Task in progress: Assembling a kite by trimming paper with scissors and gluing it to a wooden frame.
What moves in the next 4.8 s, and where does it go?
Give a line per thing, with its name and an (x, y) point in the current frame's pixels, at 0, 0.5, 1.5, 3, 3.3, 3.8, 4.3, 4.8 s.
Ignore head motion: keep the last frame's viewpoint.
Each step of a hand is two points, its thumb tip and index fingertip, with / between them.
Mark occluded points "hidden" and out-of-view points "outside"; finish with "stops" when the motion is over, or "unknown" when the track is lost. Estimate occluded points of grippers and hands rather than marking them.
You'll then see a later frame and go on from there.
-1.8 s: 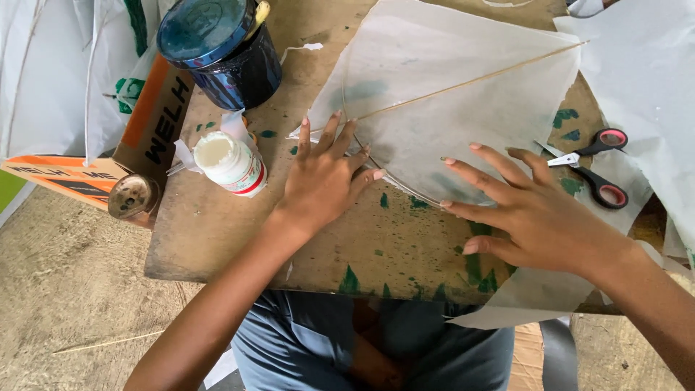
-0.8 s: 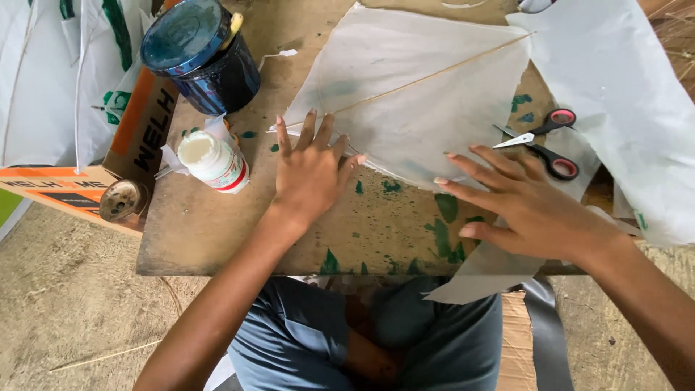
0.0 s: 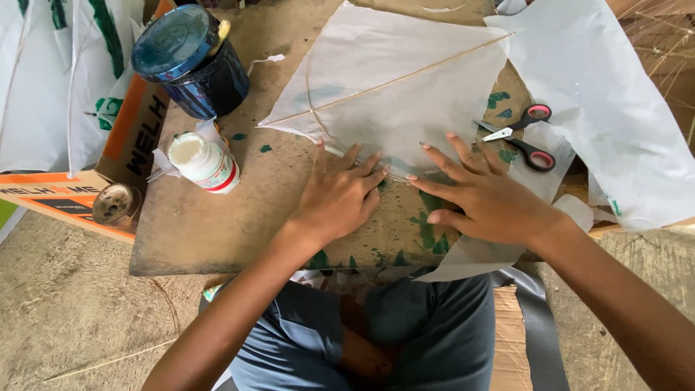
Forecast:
left hand: (378, 192)/(386, 168) (380, 196)/(387, 169) (376, 194)/(385, 170) (391, 180)/(395, 173) (392, 177)/(401, 164) (390, 172)/(407, 153) (396, 178)/(414, 158) (400, 169)/(413, 158)
right hand: (433, 219)/(409, 182) (450, 214)/(426, 162) (461, 221)/(437, 189) (442, 180)/(433, 148) (442, 178)/(432, 148) (437, 181)/(430, 150) (448, 177)/(441, 146) (454, 173)/(448, 144)

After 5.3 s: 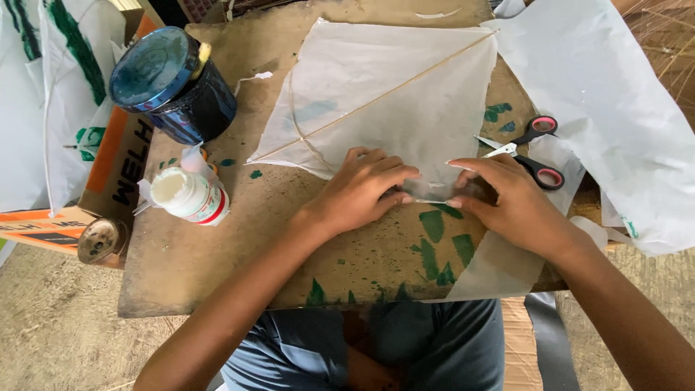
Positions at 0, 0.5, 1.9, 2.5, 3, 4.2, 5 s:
left hand: (406, 197)/(417, 177) (430, 202)/(420, 169) (380, 201)/(391, 184) (381, 198)/(385, 187) (373, 186)/(390, 185) (379, 183)/(385, 175) (392, 184)/(390, 164)
right hand: (455, 201)/(450, 163) (454, 198)/(450, 157) (440, 204)/(426, 169) (420, 197)/(407, 176) (422, 192)/(406, 175) (413, 189)/(404, 164) (415, 189)/(408, 152)

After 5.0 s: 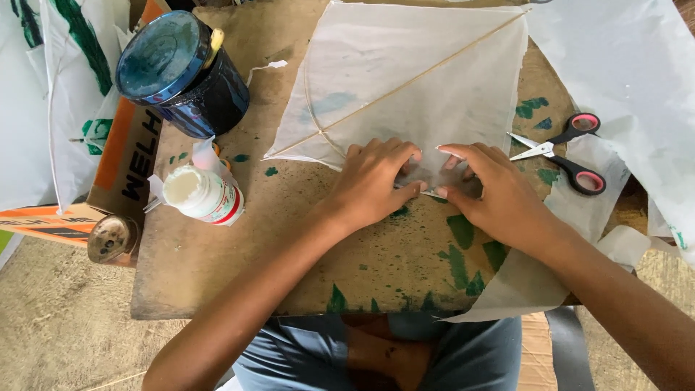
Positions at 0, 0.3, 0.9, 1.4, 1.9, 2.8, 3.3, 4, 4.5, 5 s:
left hand: (418, 185)/(416, 163) (417, 182)/(421, 156) (411, 176)/(419, 150) (363, 180)/(377, 160) (386, 191)/(396, 182) (400, 184)/(399, 173) (398, 180)/(400, 170) (378, 171)/(383, 163) (366, 190)/(372, 179) (363, 185)/(372, 173)
right hand: (443, 191)/(438, 151) (444, 191)/(441, 151) (439, 189)/(439, 132) (424, 196)/(415, 151) (447, 196)/(427, 164) (417, 186)/(409, 143) (417, 184)/(411, 136) (419, 177)/(411, 138) (422, 189)/(405, 151) (410, 191)/(392, 154)

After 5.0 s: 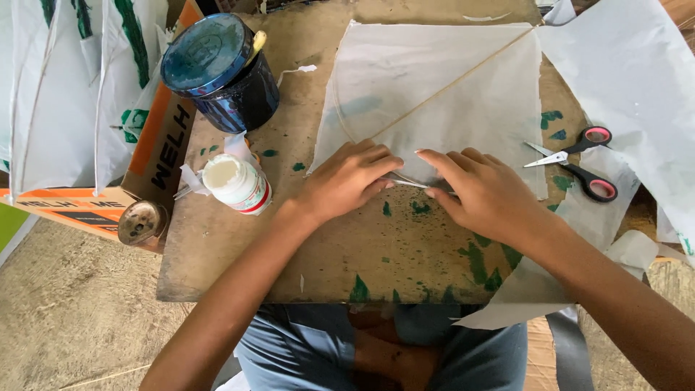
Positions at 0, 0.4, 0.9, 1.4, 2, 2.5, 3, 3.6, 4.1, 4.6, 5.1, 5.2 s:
white paper kite with stick frame: (433, 106) (432, 106) (430, 116) (431, 118) (434, 116) (434, 116) (434, 116) (435, 120) stops
left hand: (388, 182)/(398, 171) (387, 182)/(393, 168) (378, 189)/(406, 182) (399, 198)/(407, 182) (390, 189)/(406, 176) (398, 193)/(404, 151) (368, 190)/(374, 145) (366, 213)/(359, 201) (358, 203)/(361, 201) (364, 205)/(364, 197) (368, 201)/(358, 165) (365, 202)/(355, 163)
right hand: (432, 189)/(418, 153) (413, 182)/(408, 142) (431, 196)/(411, 161) (423, 197)/(413, 163) (424, 197)/(415, 160) (425, 198)/(434, 132) (429, 200)/(427, 139) (410, 208)/(394, 149) (391, 198)/(375, 156) (392, 193)/(380, 151) (396, 197)/(394, 141) (403, 194)/(404, 137)

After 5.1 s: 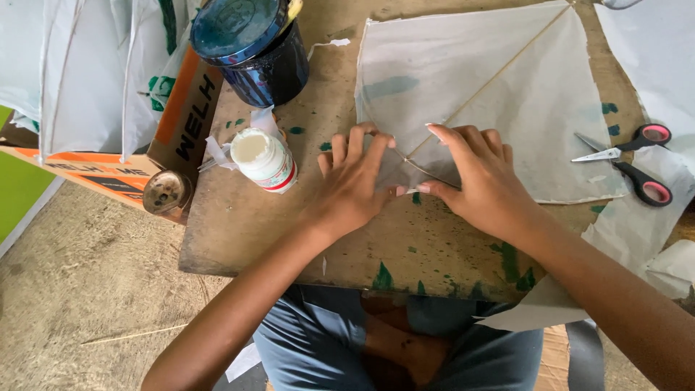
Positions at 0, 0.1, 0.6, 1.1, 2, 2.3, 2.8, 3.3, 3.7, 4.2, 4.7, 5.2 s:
white paper kite with stick frame: (481, 106) (483, 107) (484, 107) (483, 109) (481, 111) (479, 111) (478, 113) (481, 111) (484, 110) (485, 115) (477, 119) (467, 119)
left hand: (399, 189)/(392, 150) (396, 190)/(388, 147) (373, 179)/(368, 141) (353, 181)/(359, 156) (346, 198)/(389, 170) (341, 211)/(382, 154) (366, 208)/(376, 168) (342, 177)/(361, 142) (356, 167)/(366, 144) (371, 161)/(385, 142) (453, 168)/(467, 152) (579, 171)/(591, 150)
right hand: (428, 187)/(432, 127) (436, 184)/(443, 123) (452, 187)/(460, 123) (441, 189)/(435, 140) (435, 194)/(428, 146) (434, 194)/(429, 144) (434, 193)/(428, 143) (434, 195)/(428, 144) (430, 191)/(421, 146) (444, 200)/(416, 160) (534, 183)/(515, 138) (639, 205)/(658, 141)

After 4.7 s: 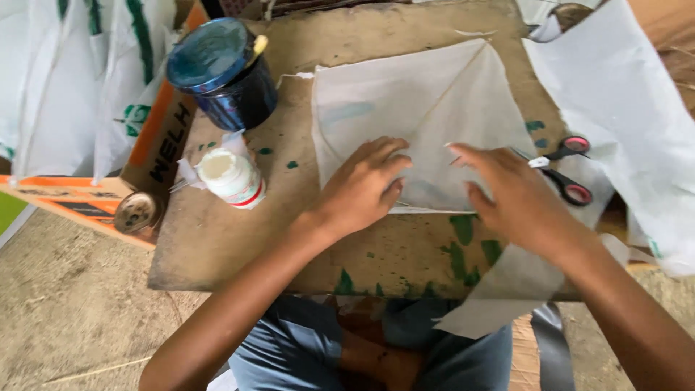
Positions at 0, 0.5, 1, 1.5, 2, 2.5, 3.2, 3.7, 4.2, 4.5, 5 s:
white paper kite with stick frame: (418, 136) (415, 137) (425, 138) (416, 130) (407, 120) (407, 119) (410, 119) (402, 119) (408, 125) (430, 157) (429, 153)
black and pink scissors: (546, 163) (548, 163) (567, 169) stops
left hand: (402, 179)/(412, 165) (512, 179)/(521, 160) (537, 199)/(531, 163) (510, 103)/(522, 77) (381, 145)/(393, 132) (380, 187)/(380, 150) (347, 182)/(344, 150) (385, 211)/(382, 172) (388, 211)/(392, 167) (409, 229)/(426, 196) (352, 182)/(344, 151)
right hand: (471, 189)/(450, 150) (561, 205)/(567, 150) (591, 193)/(607, 141) (533, 206)/(523, 168) (426, 218)/(428, 165) (409, 221)/(408, 155) (457, 162)/(467, 103) (448, 199)/(427, 152) (434, 194)/(425, 149) (427, 207)/(424, 151) (439, 199)/(437, 145)

